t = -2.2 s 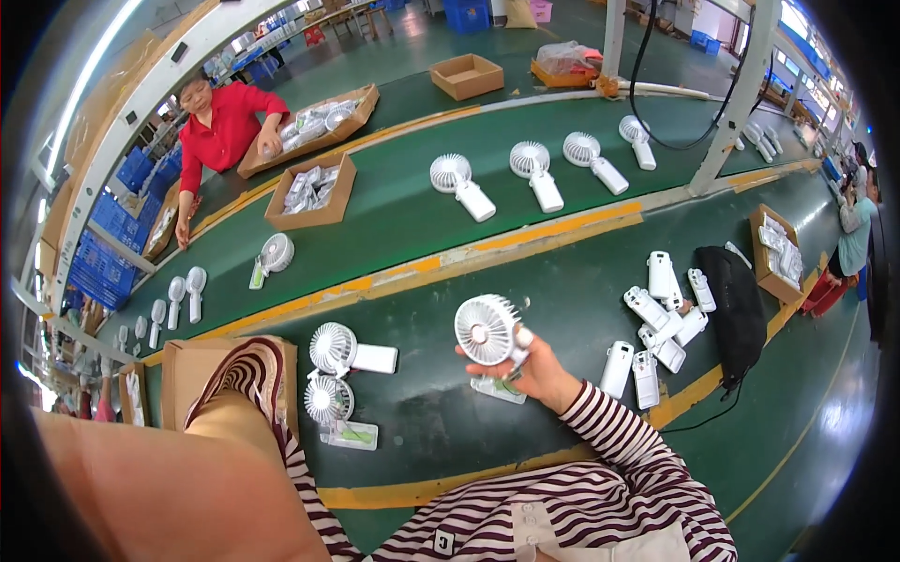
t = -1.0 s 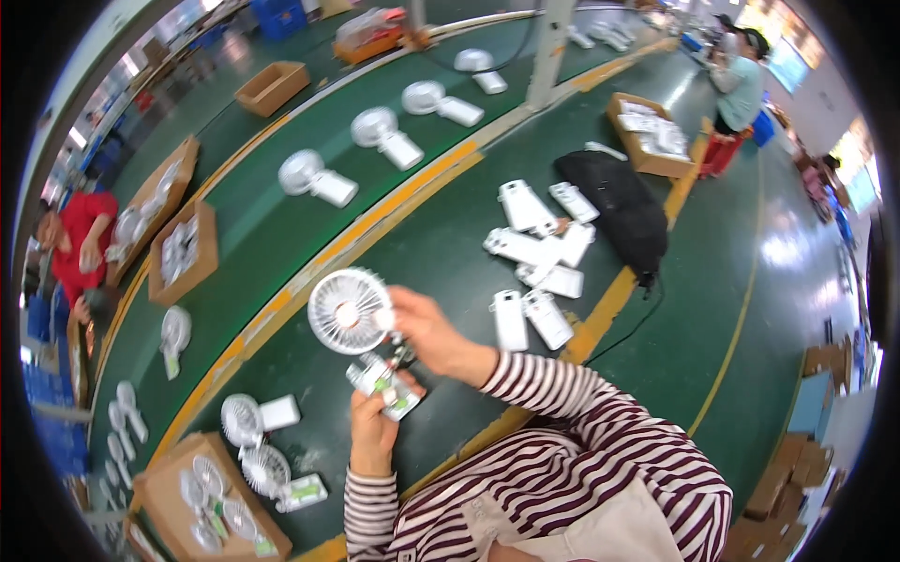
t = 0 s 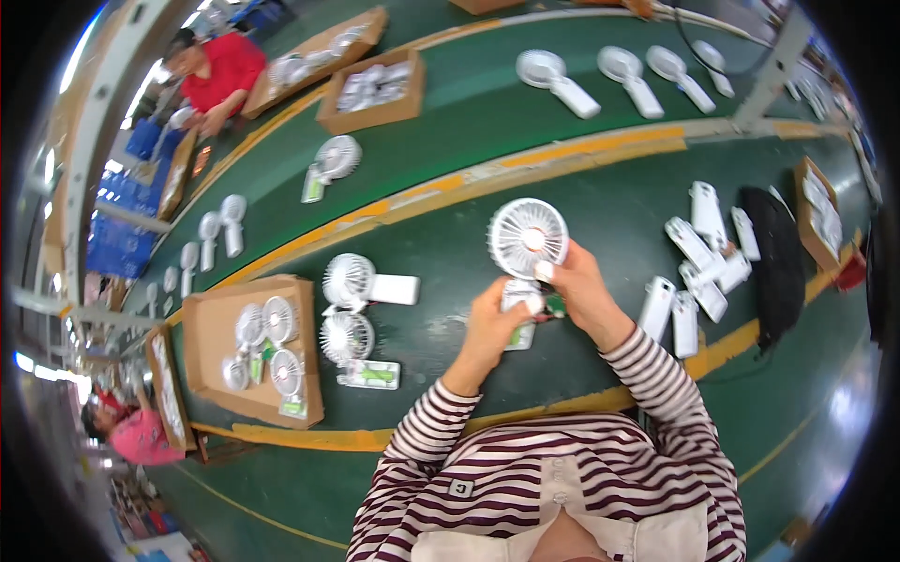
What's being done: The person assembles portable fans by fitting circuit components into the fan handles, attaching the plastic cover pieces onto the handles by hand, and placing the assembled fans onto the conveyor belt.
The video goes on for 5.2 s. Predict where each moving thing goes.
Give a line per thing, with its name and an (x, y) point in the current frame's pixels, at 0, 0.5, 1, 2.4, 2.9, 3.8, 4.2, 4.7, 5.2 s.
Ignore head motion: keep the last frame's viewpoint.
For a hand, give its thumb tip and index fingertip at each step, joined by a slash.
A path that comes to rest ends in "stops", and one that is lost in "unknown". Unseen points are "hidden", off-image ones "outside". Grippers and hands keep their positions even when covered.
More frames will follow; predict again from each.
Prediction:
white handheld fan with open handle: (526, 264) (546, 242) (505, 231) (472, 226) stops
small brown cardboard box: (371, 91) (371, 91) (371, 91) (600, 207) (564, 211) (753, 174) (782, 184) (751, 170) (749, 201)
bunch of white plastic handle covers: (374, 86) (374, 86) (374, 86) (608, 206) (569, 209) (758, 174) (786, 183) (728, 206) (698, 204)
left hand: (532, 301)/(534, 284) (543, 265)/(539, 252) (504, 242)/(521, 245) (461, 236)/(479, 232) (468, 237)/(485, 238) stops
right hand: (537, 264)/(534, 237) (548, 247)/(542, 219) (482, 120)/(483, 88) (612, 230)/(627, 193) (621, 235)/(616, 221) (796, 208)/(791, 187) (812, 201)/(815, 175) (761, 233)/(773, 192) (742, 281)/(761, 248)

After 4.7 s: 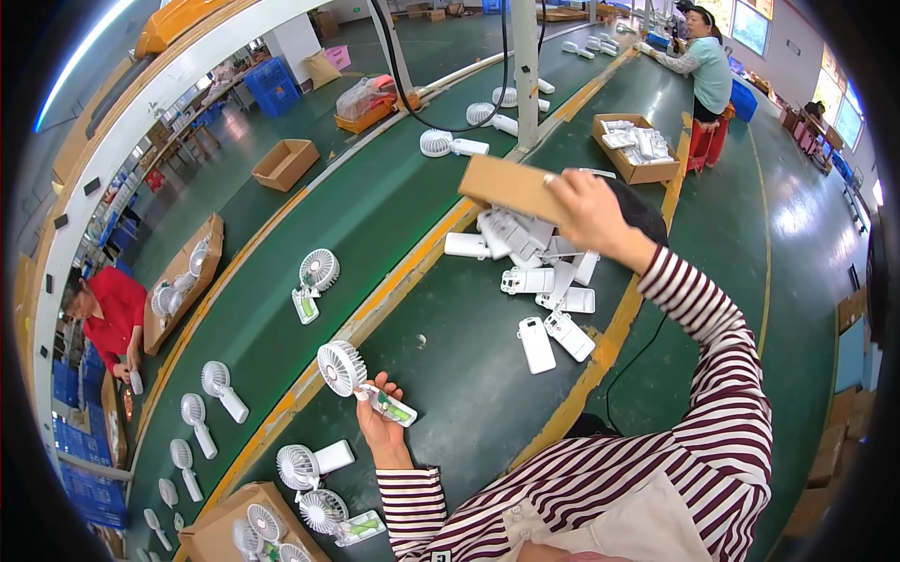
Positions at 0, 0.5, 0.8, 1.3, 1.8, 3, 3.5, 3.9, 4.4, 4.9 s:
white handheld fan with open handle: (357, 381) (360, 381) (353, 385) (409, 384) (418, 377) (408, 387) (424, 382) (416, 376) (419, 362) (400, 396)
small brown cardboard box: (517, 191) (528, 217) (546, 153) (356, 255) (191, 318) (173, 319) stops
bunch of white plastic handle covers: (515, 235) (482, 264) stops
white fan with exposed green battery: (316, 277) (316, 277) (316, 277) (316, 277) (316, 277) (316, 277) (389, 208) (302, 295) (282, 491) (301, 489)
left hand: (359, 391)/(370, 382) (358, 391)/(371, 382) (352, 395)/(368, 383) (421, 395)/(429, 391) (427, 389)/(437, 382) (418, 400)/(427, 396) (432, 401)/(442, 396) (424, 391)/(432, 384) (437, 391)/(424, 370) (400, 399)/(414, 396)
right hand: (569, 220)/(554, 184) (576, 269)/(566, 237) (598, 225)/(623, 172) (438, 264)/(439, 283) (199, 321)/(210, 334) (403, 268)/(402, 272) (399, 195)/(418, 171) (312, 256)/(309, 251) (305, 485)/(259, 455) (476, 408)/(468, 399)

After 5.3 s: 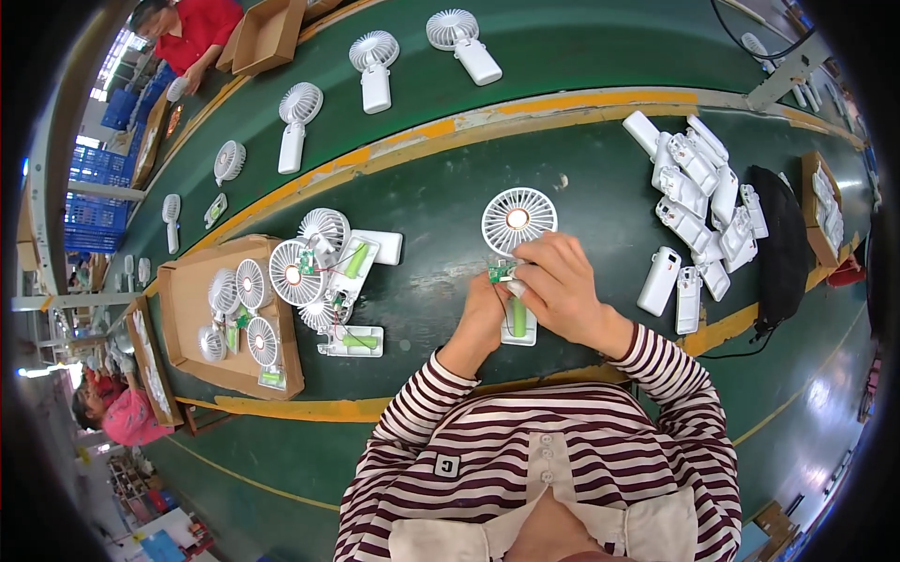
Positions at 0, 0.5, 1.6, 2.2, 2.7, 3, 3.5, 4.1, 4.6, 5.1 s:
white handheld fan with open handle: (517, 254) (520, 265) (517, 267) (516, 273) (515, 273) (515, 273) (515, 275) (514, 275) (514, 276) (491, 258)
left hand: (506, 268)/(523, 265) (517, 275)/(536, 284) (509, 272)/(529, 273) (505, 269)/(534, 270) (502, 270)/(530, 270) (501, 273)/(528, 273) (514, 284)/(529, 285) (521, 294)/(533, 291) (520, 289)/(530, 285) (512, 277)/(515, 263)
right hand: (523, 286)/(525, 272) (530, 291)/(519, 278) (546, 302)/(542, 293) (555, 287)/(540, 278) (552, 284)/(542, 277) (549, 292)/(542, 281) (547, 302)/(541, 292) (543, 301)/(545, 294) (544, 299)/(546, 291) (537, 294)/(536, 280)

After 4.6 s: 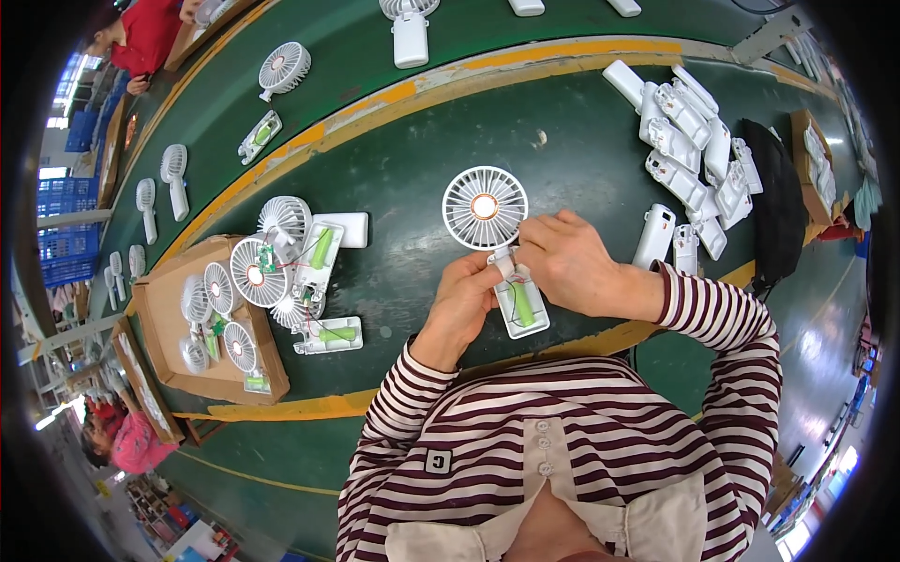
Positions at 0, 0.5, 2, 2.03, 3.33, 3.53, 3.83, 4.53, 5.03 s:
white handheld fan with open handle: (498, 246) (471, 228) (497, 238) (498, 238) (499, 242) (503, 243) (503, 239) (511, 243) (506, 236)
white plastic handle cover: hidden hidden (578, 233) (577, 235) (603, 256) (603, 256) (595, 255) (579, 254) (532, 286)
left hand: (506, 259)/(517, 254) (496, 248)/(498, 231) (506, 254)/(517, 248) (509, 253)/(519, 248) (512, 265)/(521, 258) (512, 268)/(520, 258) (512, 257)/(521, 251) (521, 256)/(533, 254) (495, 234)/(525, 244)
right hand: (533, 269)/(535, 261) (525, 264)/(523, 250) (595, 255)/(596, 213) (591, 262)/(593, 221) (534, 275)/(526, 259) (536, 277)/(527, 262) (550, 266)/(544, 249) (594, 281)/(603, 238) (547, 322)/(552, 268)

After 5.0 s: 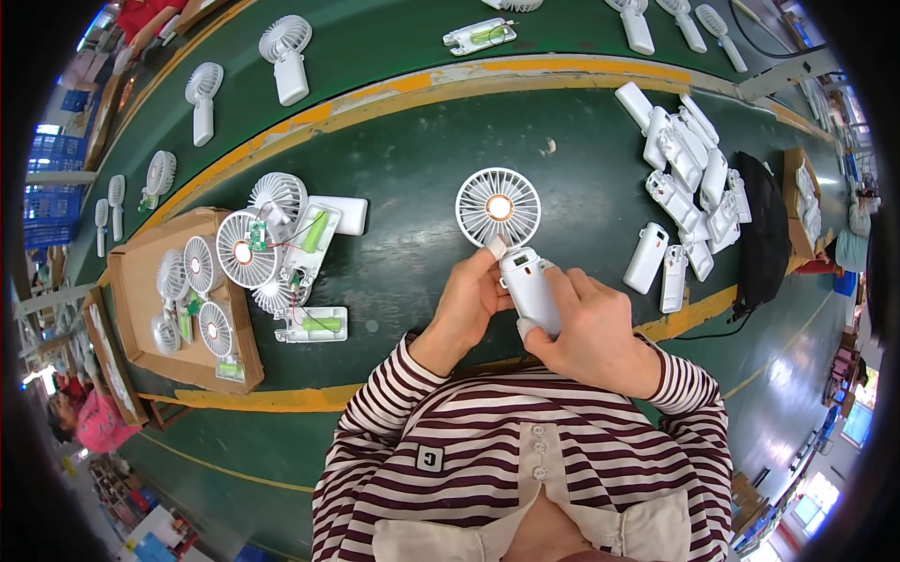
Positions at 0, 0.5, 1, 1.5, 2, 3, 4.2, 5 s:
white handheld fan with open handle: (506, 239) (505, 240) (499, 241) (489, 236) (491, 235) (491, 230) (471, 213) (449, 214)
white fan with exposed green battery: (494, 20) (494, 20) (494, 20) (494, 20) (494, 20) (494, 20) (494, 20) (679, 25)
white plastic handle cover: (530, 289) (528, 287) (523, 285) (516, 287) (519, 284) (524, 278) (511, 260) (484, 261)
left hand: (495, 235)/(522, 249) (518, 254)/(529, 256) (514, 254)/(522, 252) (506, 257)/(513, 243) (508, 256)/(515, 241) (505, 246)/(519, 231) (493, 232)/(504, 217) (474, 246)/(475, 224)
right hand: (541, 327)/(551, 274) (533, 320)/(549, 281) (527, 316)/(544, 278) (511, 292)/(514, 283) (514, 287)/(516, 283) (513, 288)/(524, 268) (509, 277)/(517, 267) (656, 30)/(685, 46)

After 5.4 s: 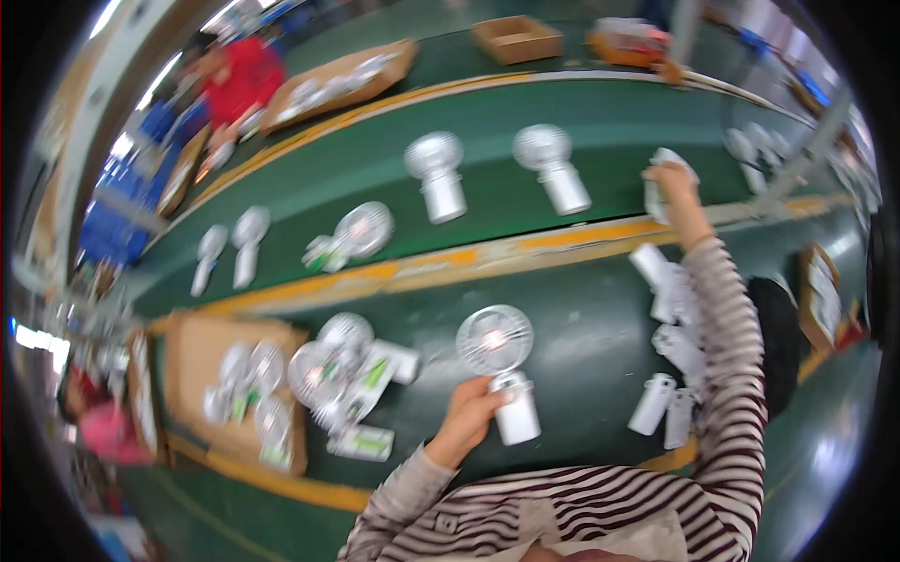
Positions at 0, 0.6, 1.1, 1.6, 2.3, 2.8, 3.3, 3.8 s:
white handheld fan with open handle: (502, 370) (536, 361) (541, 375) (548, 386) (499, 365) (515, 371) (505, 375) (518, 378)
white fan with exposed green battery: (668, 180) (383, 373) (397, 359) stops
white fan with exposed green battery: (354, 235) (354, 235) (386, 225) (331, 323) (319, 327) stops
white plastic handle cover: (515, 407) (543, 421) (552, 412) (552, 407) (522, 400) (540, 408) (530, 410) (535, 421)
left hand: (515, 396)/(522, 380) (542, 387)/(544, 366) (552, 393)/(556, 386) (552, 389)/(556, 378) (525, 382)/(527, 369) (506, 381)/(529, 376) (510, 387)/(523, 377) (533, 418)/(534, 387)
right hand: (648, 174)/(649, 170) (392, 402)/(376, 370) (406, 241)/(396, 190) (349, 337)/(333, 278) (528, 429)/(541, 393) (541, 430)/(556, 393) (533, 432)/(548, 394) (546, 413)/(559, 381)

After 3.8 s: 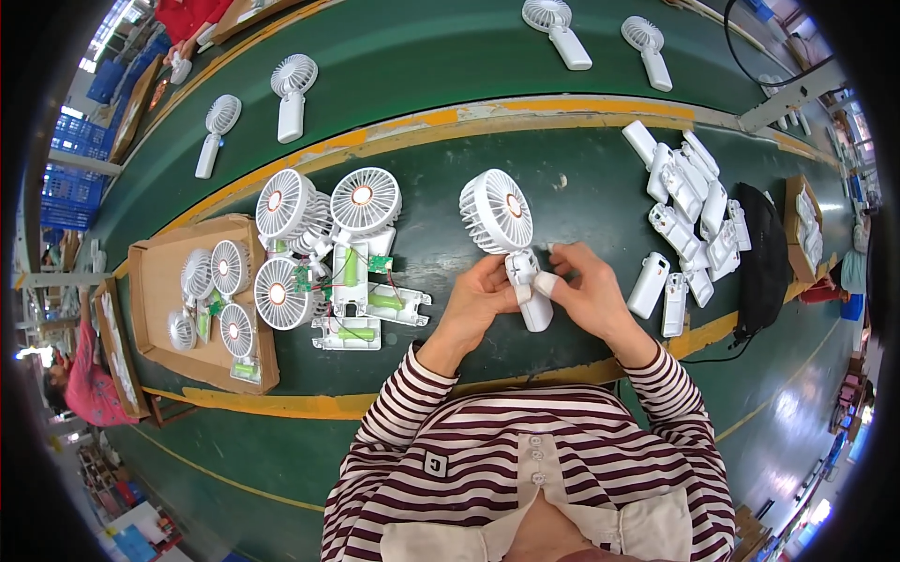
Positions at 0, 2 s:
white plastic handle cover: (530, 291) (590, 259)
left hand: (528, 288)/(525, 256) (499, 274)/(506, 264)
right hand: (541, 282)/(551, 250) (526, 280)/(523, 269)

